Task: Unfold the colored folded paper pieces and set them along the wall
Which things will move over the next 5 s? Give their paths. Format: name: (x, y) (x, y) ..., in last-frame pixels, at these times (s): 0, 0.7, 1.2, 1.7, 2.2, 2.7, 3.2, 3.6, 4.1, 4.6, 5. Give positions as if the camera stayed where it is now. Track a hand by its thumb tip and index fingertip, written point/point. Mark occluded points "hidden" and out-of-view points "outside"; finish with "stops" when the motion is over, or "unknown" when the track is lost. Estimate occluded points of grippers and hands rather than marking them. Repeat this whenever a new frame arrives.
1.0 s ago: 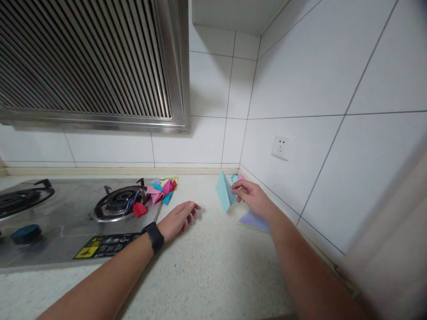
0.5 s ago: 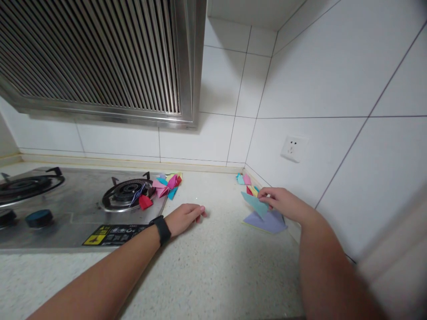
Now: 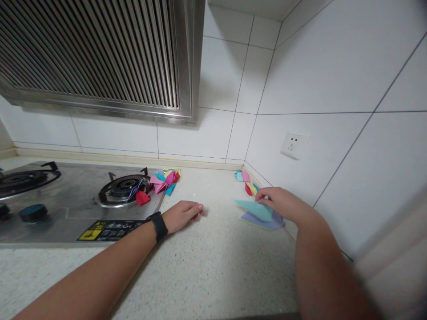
light blue paper airplane: (256, 210) (260, 220) (245, 194) (254, 208) (258, 214) (256, 213) (255, 210) (224, 204) (213, 206) (228, 196) (245, 193)
left hand: (203, 205)/(205, 216) (205, 214)/(205, 223) (205, 217)/(203, 225) (205, 220)/(199, 227) (205, 220)/(199, 226) (204, 221)/(199, 226) (204, 221)/(200, 226) (208, 215)/(211, 205) (206, 205)/(200, 217) (203, 204)/(206, 210) (206, 215)/(206, 225)
right hand: (261, 200)/(257, 202) (266, 214)/(260, 215) (253, 189)/(249, 190) (258, 197)/(257, 204) (263, 204)/(259, 207) (268, 209)/(262, 208) (262, 204)/(258, 204) (226, 197)/(226, 193) (219, 210)/(217, 207) (234, 203)/(232, 202) (251, 200)/(252, 200)

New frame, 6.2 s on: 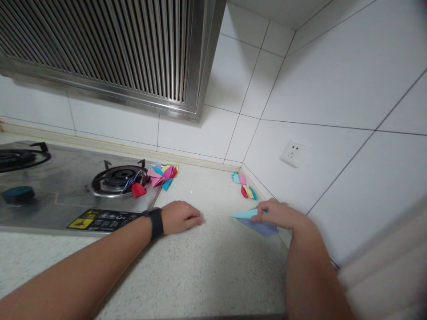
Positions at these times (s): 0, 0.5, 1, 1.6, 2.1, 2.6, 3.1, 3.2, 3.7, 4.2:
light blue paper airplane: (248, 215) (242, 212) (213, 209) (224, 205) (257, 216) (252, 222) (271, 219) stops
left hand: (203, 220)/(194, 226) (205, 220)/(198, 225) (207, 208)/(207, 210) (203, 199)/(201, 197) (204, 208)/(203, 205) (203, 218)/(206, 216) (187, 203)/(189, 200) (171, 186)/(173, 181) (135, 176)/(130, 177) (137, 175)/(131, 177)
right hand: (254, 220)/(260, 219) (251, 211)/(249, 212) (225, 206)/(223, 199) (236, 198)/(232, 198) (268, 214)/(262, 213) (251, 217)/(247, 217) (244, 203)/(240, 203) (239, 201)/(235, 201) (234, 203)/(230, 204) (233, 205)/(229, 205)

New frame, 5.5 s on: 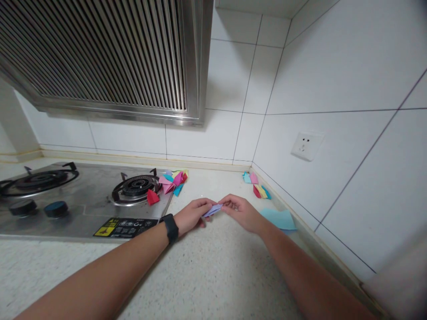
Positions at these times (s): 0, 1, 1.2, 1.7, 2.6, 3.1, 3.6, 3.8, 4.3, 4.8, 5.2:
small purple paper boat: (213, 211) (215, 201) (217, 199) (217, 201) (239, 177) (265, 162) (246, 182) (249, 188) (252, 190) stops
left hand: (214, 205)/(218, 207) (211, 201)/(208, 196) (210, 202)/(207, 200) (208, 201)/(208, 200) (211, 203)/(213, 214) (214, 210)/(214, 221) (216, 220)/(213, 228) (216, 223)/(211, 229) (216, 226)/(212, 231) stops
right hand: (222, 208)/(219, 205) (227, 203)/(227, 199) (228, 203)/(229, 201) (233, 205)/(229, 206) (256, 189)/(248, 186) (275, 180)/(270, 172) (251, 199)/(248, 187) (252, 204)/(250, 197) (253, 204)/(254, 201) (252, 204)/(255, 200) (249, 194)/(248, 185)

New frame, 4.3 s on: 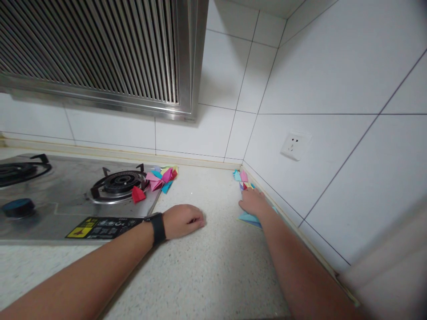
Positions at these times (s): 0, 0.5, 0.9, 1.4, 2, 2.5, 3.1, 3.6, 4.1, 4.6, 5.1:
pink paper airplane: (153, 180) (153, 180) (153, 180) (153, 180) (155, 176) (156, 173) (199, 185) (199, 198) (202, 203) (209, 191) (206, 186)
left hand: (205, 224)/(201, 228) (205, 225)/(202, 229) (204, 225)/(202, 228) (180, 194)/(178, 194) (161, 183)/(156, 181) (159, 181)/(155, 182) (189, 185)/(190, 180) (185, 184)/(187, 186) (190, 189)/(194, 192) (205, 204)/(202, 204) (200, 198)/(198, 200)
right hand: (242, 201)/(243, 198) (242, 201)/(244, 197) (239, 191)/(238, 182) (211, 217)/(204, 207) (214, 217)/(208, 210) (215, 219)/(209, 211) (223, 197)/(218, 195) (214, 203)/(212, 203) (211, 211)/(214, 213) (213, 203)/(213, 204) (217, 197)/(218, 200)

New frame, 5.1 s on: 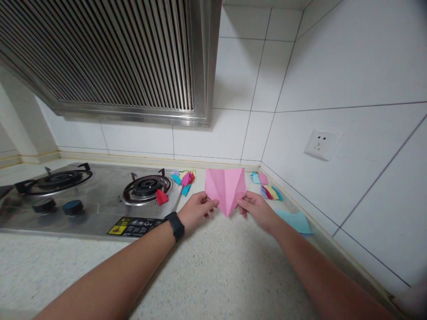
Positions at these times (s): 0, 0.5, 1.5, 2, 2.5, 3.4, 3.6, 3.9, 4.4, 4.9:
pink paper airplane: (225, 189) (226, 188) (226, 188) (228, 205) (226, 220) (238, 203) (239, 198) (237, 196) stops
left hand: (220, 202)/(218, 204) (218, 200)/(215, 202) (217, 201)/(214, 202) (215, 202)/(217, 200) (222, 208)/(226, 202) (223, 208)/(222, 208) (222, 207)/(219, 209) (220, 205)/(216, 205) (217, 200)/(213, 202) (215, 196)/(212, 196)
right hand: (237, 201)/(238, 204) (238, 200)/(237, 203) (238, 201)/(236, 202) (239, 204)/(236, 202) (234, 206)/(229, 203) (235, 209)/(231, 210) (239, 209)/(238, 211) (251, 191)/(247, 183) (252, 189)/(248, 186) (248, 195)/(246, 191)

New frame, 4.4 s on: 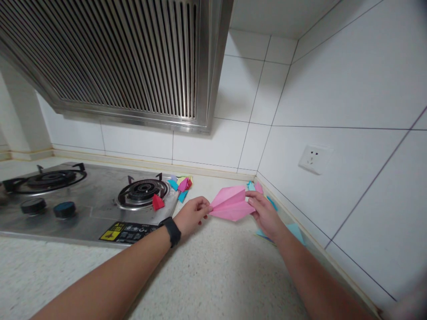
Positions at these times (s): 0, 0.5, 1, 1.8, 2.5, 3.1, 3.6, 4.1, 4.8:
pink paper airplane: (232, 204) (231, 205) (256, 206) (254, 199) (231, 205) (232, 203) (240, 217) (245, 220) (281, 230)
left hand: (214, 208)/(209, 210) (212, 203)/(209, 204) (209, 202)/(211, 209) (214, 210)/(215, 214) (213, 208)/(213, 208) (211, 209)/(216, 210) (217, 219)/(224, 218) (222, 225)/(229, 218) (222, 234)/(230, 216)
right hand: (249, 199)/(245, 195) (244, 205)/(242, 200) (255, 200)/(257, 200) (255, 198)/(255, 194) (245, 204)/(243, 198) (248, 201)/(242, 199) (251, 205)/(247, 201) (259, 209)/(256, 205) (299, 220)/(292, 221)

